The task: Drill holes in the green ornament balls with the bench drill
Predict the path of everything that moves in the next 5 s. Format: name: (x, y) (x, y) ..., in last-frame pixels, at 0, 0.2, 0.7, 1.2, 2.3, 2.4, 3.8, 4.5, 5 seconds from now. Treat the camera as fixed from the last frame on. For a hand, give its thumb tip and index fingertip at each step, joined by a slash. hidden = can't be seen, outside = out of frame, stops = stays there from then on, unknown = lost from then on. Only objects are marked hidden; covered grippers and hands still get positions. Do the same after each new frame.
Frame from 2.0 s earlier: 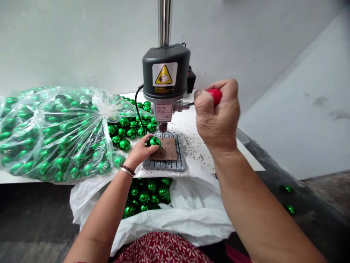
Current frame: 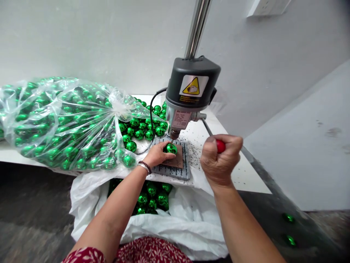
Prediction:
drill press lever with red knob: (219, 145) (227, 137) (241, 107) (239, 110) (237, 111) (237, 111) (221, 144) (243, 98) (242, 101)
shiny green ornament ball: (171, 149) (171, 150) (157, 185) hidden hidden hidden hidden hidden hidden
shiny green ornament ball: (131, 147) (131, 147) (135, 146) (138, 146) (168, 148) (168, 148) (171, 150) (165, 168) hidden
left hand: (174, 156)/(174, 146) (175, 156)/(174, 149) (146, 149)/(146, 143) (142, 149)/(141, 140) (171, 150)/(170, 143) (172, 152)/(169, 143) (174, 156)/(171, 144) (165, 162)/(163, 152) (132, 164)/(134, 157)
right hand: (209, 140)/(212, 141) (215, 128)/(219, 130) (223, 103)/(231, 105) (221, 103)/(229, 106) (223, 102)/(226, 108) (223, 102)/(227, 108) (209, 137)/(213, 139) (229, 90)/(231, 100) (224, 94)/(226, 100)

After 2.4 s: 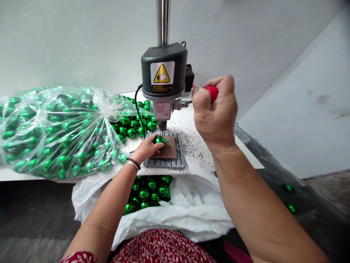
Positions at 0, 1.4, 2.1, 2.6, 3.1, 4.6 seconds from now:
drill press lever with red knob: (211, 94) (202, 129) (214, 79) (213, 83) (212, 87) (212, 88)
shiny green ornament ball: (160, 142) (163, 142) (158, 161) hidden hidden hidden
shiny green ornament ball: (124, 159) (124, 159) (125, 159) (126, 159) (134, 155) (158, 142)
left hand: (164, 144)/(161, 136) (166, 148)/(163, 137) (157, 156)/(155, 146) (127, 163)/(129, 156) (133, 160)/(132, 146) (161, 144)/(157, 136)
right hand: (196, 87)/(202, 92) (191, 124)/(195, 125) (200, 74)/(204, 83) (196, 78)/(200, 84) (196, 82)/(204, 87) (198, 79)/(203, 88)

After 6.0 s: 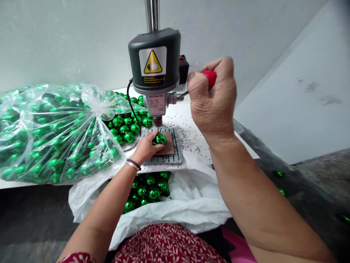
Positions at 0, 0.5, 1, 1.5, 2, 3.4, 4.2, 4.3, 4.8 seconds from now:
drill press lever with red knob: (208, 79) (209, 82) (206, 101) (202, 116) (207, 66) (207, 77) stops
shiny green ornament ball: (129, 137) (129, 137) (129, 137) (129, 137) (129, 137) (137, 137) (152, 139) stops
left hand: (162, 145)/(160, 131) (164, 145)/(159, 132) (164, 145)/(159, 132) (164, 145)/(161, 135) (162, 147)/(160, 137) (140, 136)/(138, 131) (156, 141)/(152, 133) stops
right hand: (191, 73)/(201, 78) (189, 77)/(200, 82) (193, 94)/(198, 98) (190, 109)/(195, 112) (191, 70)/(198, 76) (190, 76)/(199, 76) (187, 73)/(201, 75) stops

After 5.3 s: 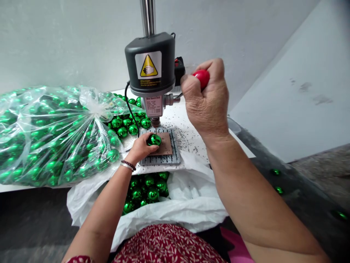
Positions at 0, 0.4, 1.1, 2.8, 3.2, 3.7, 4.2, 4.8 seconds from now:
drill press lever with red knob: (201, 79) (201, 80) (199, 104) (193, 86) (192, 83) (191, 86) (196, 83) (204, 69)
shiny green ornament ball: (155, 140) (157, 140) (155, 140) (126, 203) hidden hidden hidden hidden
shiny green ornament ball: (133, 130) (133, 130) (133, 130) (132, 130) (134, 130) (137, 141) (148, 143) (152, 141)
left hand: (156, 147)/(155, 133) (161, 145)/(158, 133) (162, 145)/(159, 135) (130, 132)/(131, 125) (138, 133)/(133, 127) (140, 142)/(139, 132) (152, 147)/(147, 138) (155, 143)/(153, 137)
right hand: (182, 77)/(194, 78) (183, 78)/(194, 80) (187, 100)/(193, 102) (193, 67)/(196, 86) (194, 68)/(196, 86) (192, 70)/(195, 85) (193, 69)/(194, 85) (188, 56)/(198, 72)

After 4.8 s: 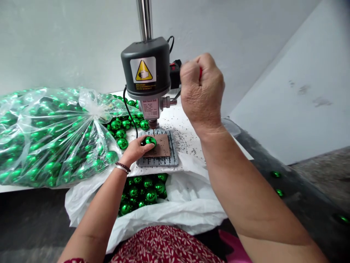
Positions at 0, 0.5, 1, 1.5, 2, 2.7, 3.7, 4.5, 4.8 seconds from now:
drill press lever with red knob: (198, 74) (199, 74) (199, 87) (195, 112) (190, 125) (189, 92) (188, 93) (198, 89) (198, 89)
shiny green ornament ball: (150, 142) (155, 140) (156, 141) (157, 141) (156, 142) (152, 156) hidden hidden hidden
shiny green ornament ball: (122, 144) (122, 144) (122, 144) (122, 144) (122, 144) (122, 144) (135, 145) (146, 141) (148, 140)
left hand: (153, 145)/(152, 139) (160, 146)/(158, 137) (161, 146)/(159, 139) (161, 147)/(158, 137) (160, 147)/(158, 139) (156, 165)/(156, 153) (132, 143)/(139, 137) (149, 142)/(148, 137) (153, 142)/(149, 135)
right hand: (182, 60)/(192, 76) (182, 63)/(192, 78) (185, 79)/(191, 92) (186, 105)/(185, 113) (183, 120)/(182, 122) (188, 78)/(188, 93) (187, 80)/(189, 92) (186, 79)/(189, 91) (183, 78)/(188, 91)

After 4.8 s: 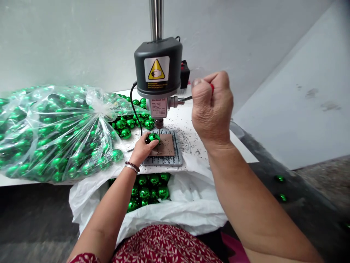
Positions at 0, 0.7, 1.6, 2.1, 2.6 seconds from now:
drill press lever with red knob: (209, 88) (210, 94) (210, 94) (211, 95) (210, 98)
left hand: (157, 141)/(154, 135) (161, 146)/(156, 134) (161, 145)/(158, 134) (164, 146)/(160, 134) (164, 146)/(160, 134)
right hand: (195, 78)/(199, 90) (198, 82)/(198, 95) (198, 82)/(195, 96) (196, 87)/(198, 96) (192, 93)/(197, 100)

